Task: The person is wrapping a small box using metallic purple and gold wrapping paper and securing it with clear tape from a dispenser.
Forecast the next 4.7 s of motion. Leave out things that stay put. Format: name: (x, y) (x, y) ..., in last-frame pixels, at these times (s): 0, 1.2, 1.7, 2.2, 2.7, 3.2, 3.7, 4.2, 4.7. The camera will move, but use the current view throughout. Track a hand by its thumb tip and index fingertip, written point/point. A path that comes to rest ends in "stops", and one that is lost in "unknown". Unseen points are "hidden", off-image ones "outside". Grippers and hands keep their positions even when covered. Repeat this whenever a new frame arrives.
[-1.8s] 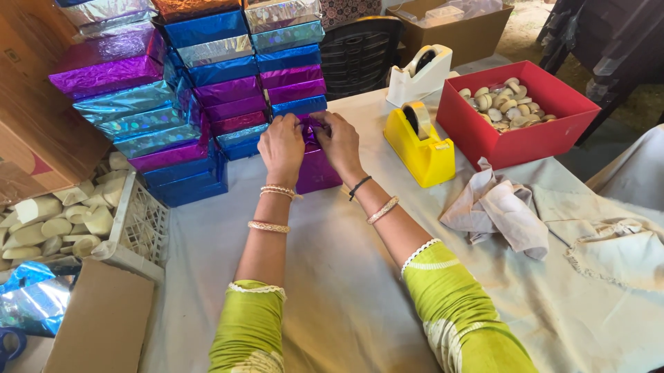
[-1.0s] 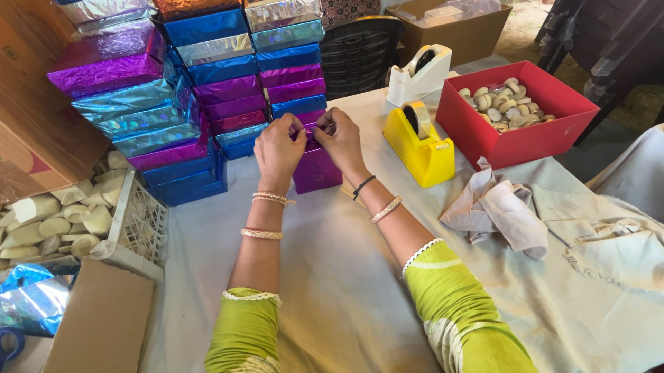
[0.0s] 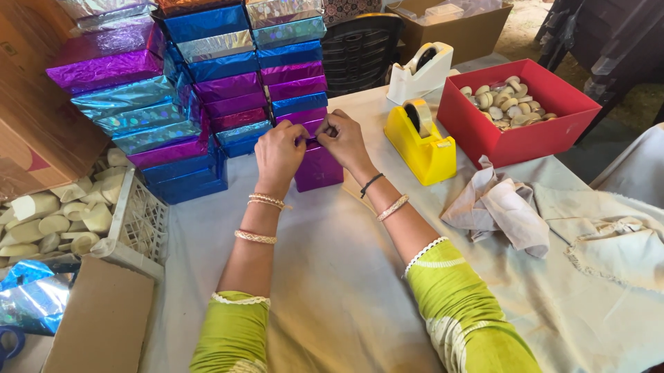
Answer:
strip of clear tape: hidden hidden hidden hidden (441, 125) (444, 118) (452, 128) (460, 138) (441, 145)
left hand: (301, 141)/(305, 136) (310, 156)/(318, 133) (306, 154)/(312, 134) (308, 153)/(313, 132) stops
right hand: (321, 136)/(321, 134) (331, 144)/(328, 136) (334, 134)/(336, 126) (445, 119)/(451, 120) (444, 126)/(448, 126) (453, 119)/(457, 122) (461, 129)/(468, 125) (457, 138)/(462, 139) (436, 144)/(442, 146)

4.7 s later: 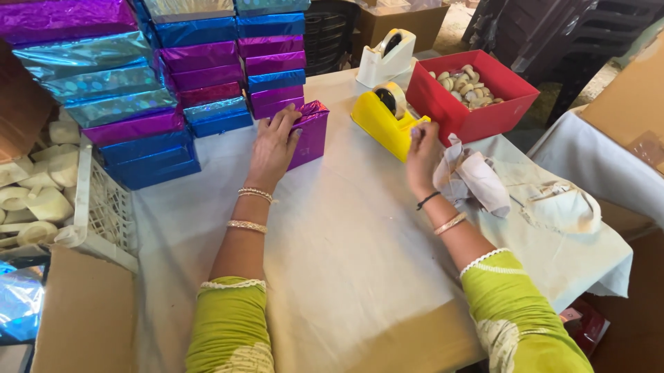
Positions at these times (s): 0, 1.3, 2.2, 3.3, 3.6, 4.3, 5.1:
strip of clear tape: (417, 131) (304, 109) (307, 110) hidden hidden hidden hidden
left hand: (298, 132)/(298, 115) (301, 134)/(299, 114) (301, 134)/(298, 115) (301, 133)/(297, 114) (300, 132)/(300, 110) (301, 140)/(282, 103) (300, 142)/(302, 116)
right hand: (413, 130)/(418, 132) (306, 108)/(309, 104) (312, 107)/(311, 105) (308, 110)/(314, 89) (309, 111)/(318, 96) (340, 105)/(337, 110) (309, 106)/(309, 103)

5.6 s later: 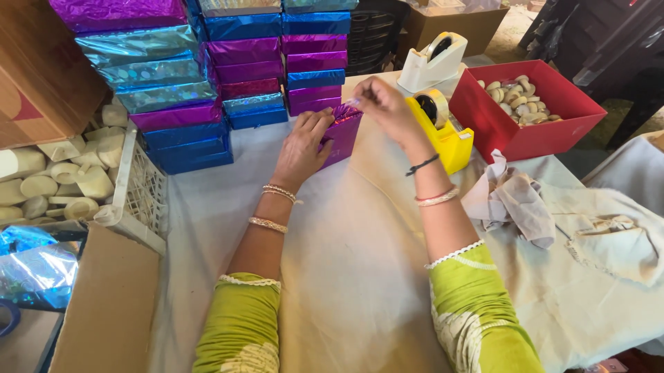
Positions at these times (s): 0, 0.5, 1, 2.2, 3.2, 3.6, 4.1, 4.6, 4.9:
right hand: (358, 98)/(358, 96) (341, 112)/(345, 110) (341, 117)/(355, 103) (375, 95)/(364, 104) (356, 120)/(351, 114) (347, 129)/(340, 109) (350, 111)/(344, 98) (345, 116)/(344, 111) (346, 111)/(348, 107)

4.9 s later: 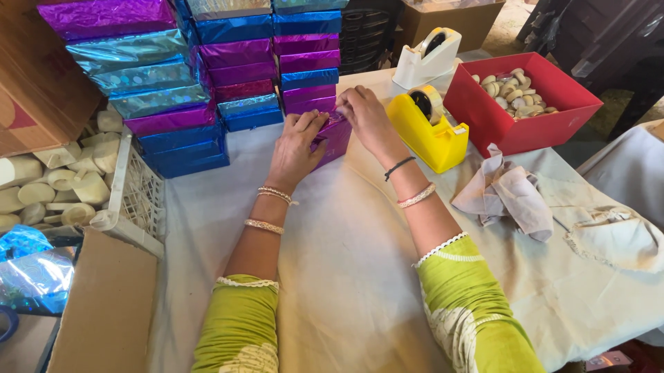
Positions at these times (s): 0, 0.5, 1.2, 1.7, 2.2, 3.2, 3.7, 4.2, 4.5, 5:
right hand: (341, 110)/(343, 106) (345, 113)/(340, 107) (343, 114)/(344, 109) (343, 103)/(348, 103) (344, 111)/(347, 108) (456, 93)/(457, 94) (463, 117)/(466, 117) (469, 108)/(469, 113) (475, 108)/(475, 115) (475, 119)/(484, 116)

